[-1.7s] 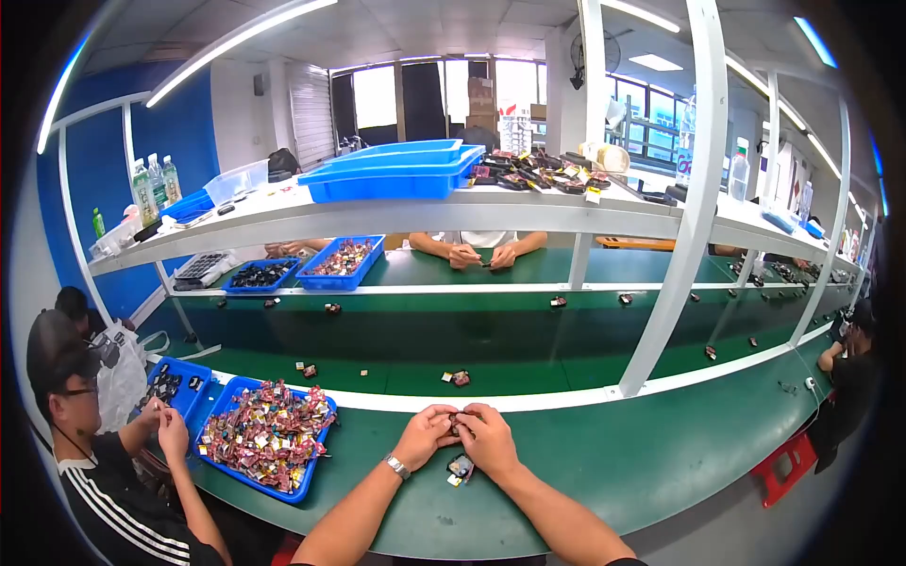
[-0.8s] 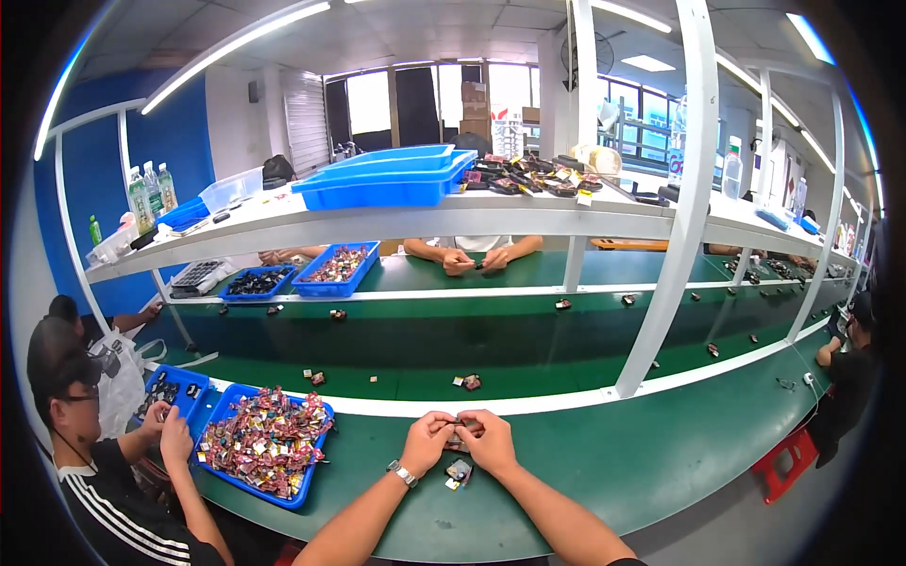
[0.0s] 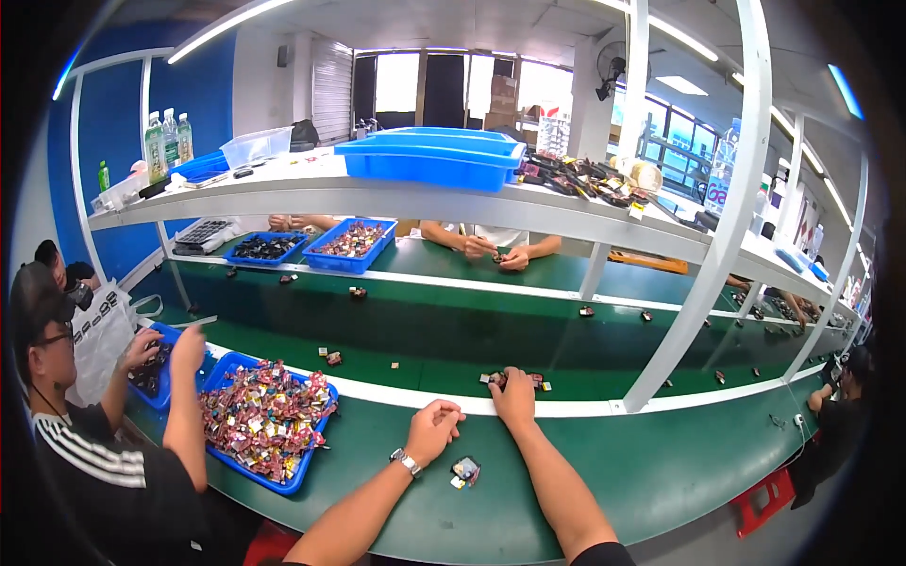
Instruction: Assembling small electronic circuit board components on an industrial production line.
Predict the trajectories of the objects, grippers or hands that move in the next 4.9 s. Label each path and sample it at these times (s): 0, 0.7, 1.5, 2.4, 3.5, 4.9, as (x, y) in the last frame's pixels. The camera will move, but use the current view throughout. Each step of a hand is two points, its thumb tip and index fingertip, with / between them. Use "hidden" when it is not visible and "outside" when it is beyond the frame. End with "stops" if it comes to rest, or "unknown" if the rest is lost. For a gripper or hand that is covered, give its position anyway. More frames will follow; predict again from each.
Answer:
small black casing with circuit board: (497, 379) (473, 428) (465, 428) (468, 425) (469, 429) (459, 427)
right hand: (489, 388)/(506, 371) (468, 433)/(472, 411) (470, 432)/(465, 424) (471, 436)/(469, 431) (463, 434)/(460, 427) (463, 429)/(464, 423)

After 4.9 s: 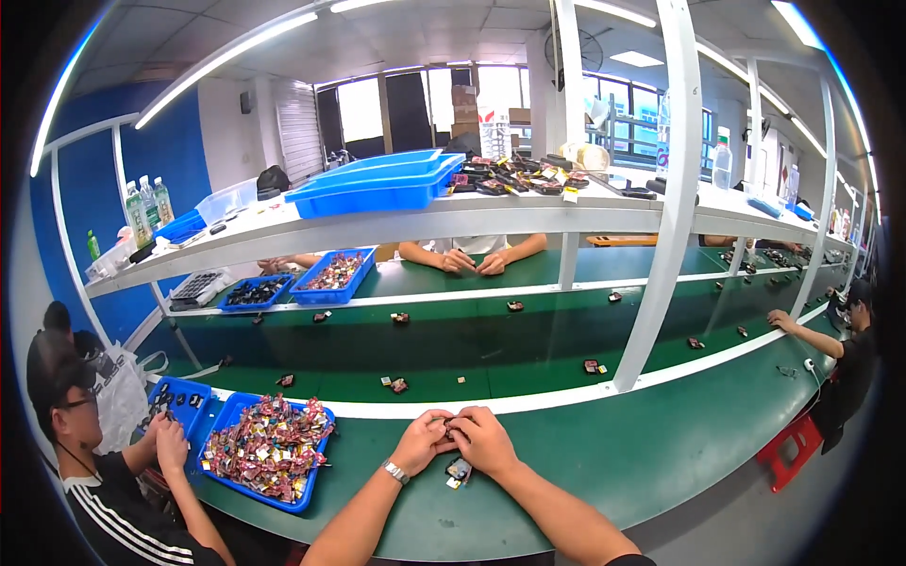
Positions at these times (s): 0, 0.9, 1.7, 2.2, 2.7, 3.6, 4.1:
small black casing with circuit board: (452, 430) (455, 430) (456, 426) (515, 400) (573, 370) stops
small black casing with circuit board: (398, 385) (398, 385) (398, 385) (398, 385) (428, 403) (447, 428) (440, 428)
left hand: (445, 428)/(450, 415) (447, 427)/(453, 419) (436, 418)/(436, 410) (427, 413)/(430, 413) (421, 409)/(423, 409) (445, 425)/(453, 411) (451, 429)/(458, 414)
right hand: (455, 431)/(455, 425) (456, 431)/(456, 424) (467, 418)/(467, 413) (490, 372)/(496, 358) (458, 410)/(463, 386) (459, 428)/(456, 416) (461, 430)/(458, 423)

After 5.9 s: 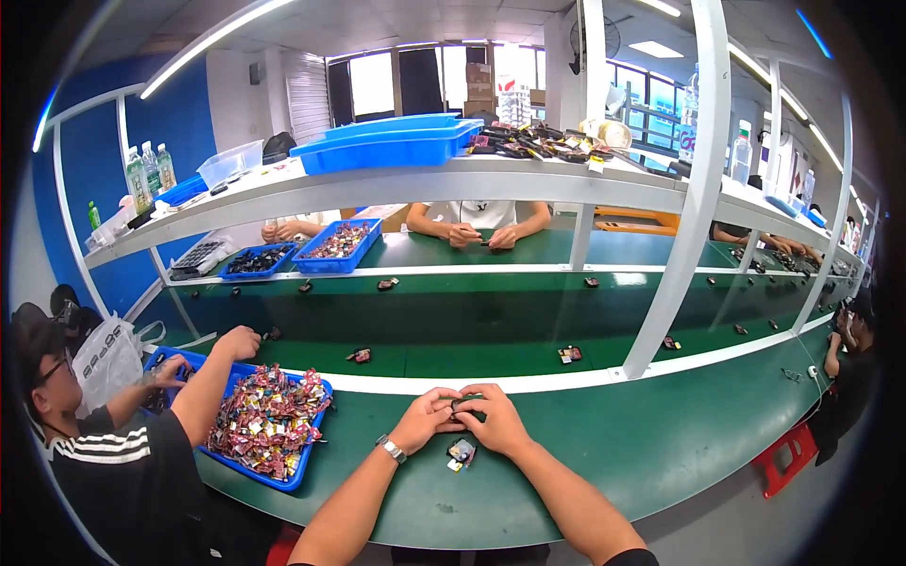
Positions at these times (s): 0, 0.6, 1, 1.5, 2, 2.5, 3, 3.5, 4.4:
left hand: (451, 406)/(459, 396) (453, 407)/(458, 396) (446, 406)/(453, 395) (443, 404)/(445, 392) (450, 404)/(454, 392) (436, 402)/(440, 392) (452, 403)/(456, 390) stops

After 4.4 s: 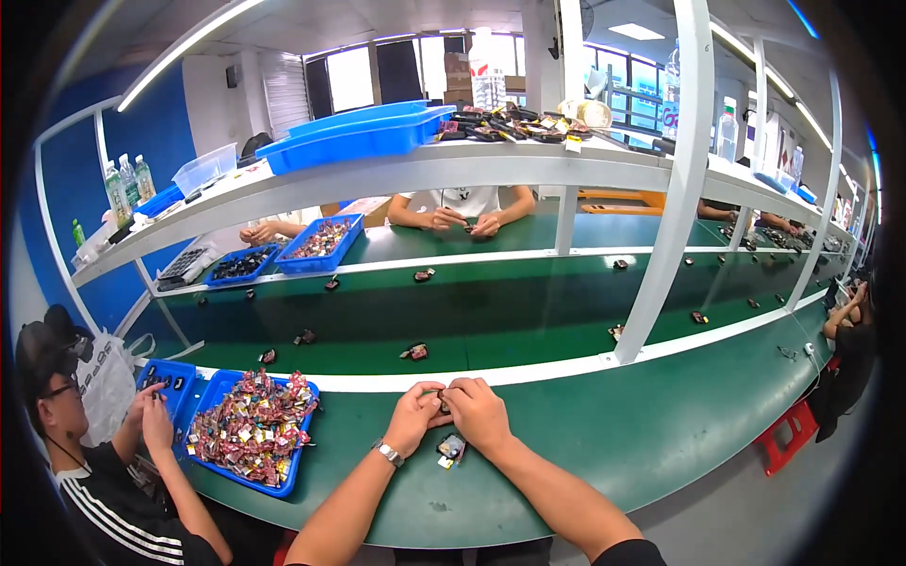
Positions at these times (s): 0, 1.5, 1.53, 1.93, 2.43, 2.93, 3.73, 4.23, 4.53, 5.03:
small black casing with circuit board: (444, 402) (496, 352) stops
small black casing with circuit board: (416, 351) (424, 411) (425, 415) (437, 405) (438, 404) (438, 406) (449, 405) (445, 407) (446, 412) (446, 414)
left hand: (437, 401)/(443, 389) (426, 385)/(440, 393) (429, 388)/(445, 396) (437, 397)/(449, 386) (438, 398)/(447, 387) (441, 400)/(448, 388) (448, 410)/(455, 391) stops
right hand: (448, 400)/(448, 396) (452, 417)/(444, 375) (453, 417)/(445, 375) (455, 410)/(455, 388) (457, 406)/(453, 398) (458, 408)/(455, 400) (460, 411)/(459, 407) (458, 412)/(453, 406) stops

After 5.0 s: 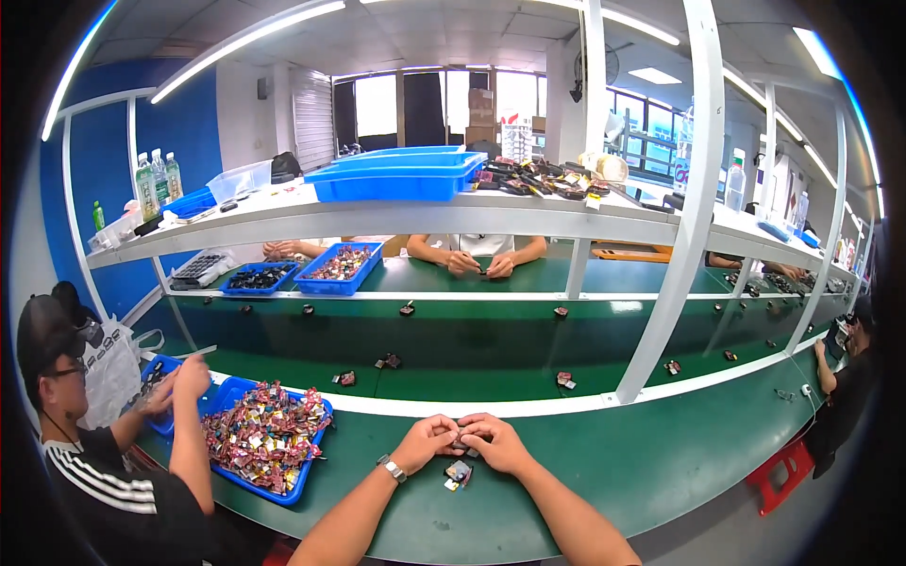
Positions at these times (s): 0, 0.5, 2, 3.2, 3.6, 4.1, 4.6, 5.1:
small black casing with circuit board: (460, 439) (460, 433) (462, 430) (456, 432) (462, 431) (505, 402) (512, 395) (519, 386)
small black casing with circuit board: (391, 361) (391, 361) (391, 361) (391, 361) (391, 361) (391, 361) (421, 354) (367, 429)
left hand: (455, 434)/(457, 431) (452, 430)/(460, 422) (446, 428)/(452, 418) (450, 427)/(456, 419) (450, 426)/(453, 419) (427, 414)/(430, 411) (433, 417)/(435, 416) (438, 415)/(455, 423)
right hand: (465, 438)/(460, 434) (461, 440)/(461, 433) (458, 439)/(452, 429) (460, 432)/(462, 425) (461, 431)/(463, 422) (501, 396)/(508, 392) (466, 373)/(479, 354) (463, 445)/(456, 411)

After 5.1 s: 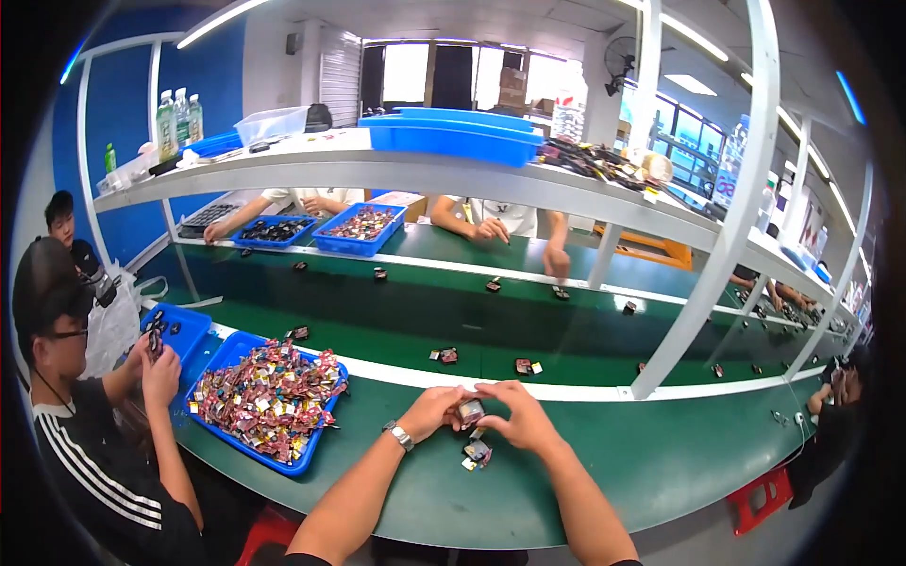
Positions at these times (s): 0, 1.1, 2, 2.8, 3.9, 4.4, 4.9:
small black casing with circuit board: (470, 412) (515, 412) (521, 408) (526, 403) stops
left hand: (460, 390)/(475, 400) (469, 415)/(480, 399) (467, 410)/(477, 399) stops
right hand: (484, 424)/(481, 388) (482, 421)/(480, 416) (476, 419)/(474, 410) unknown

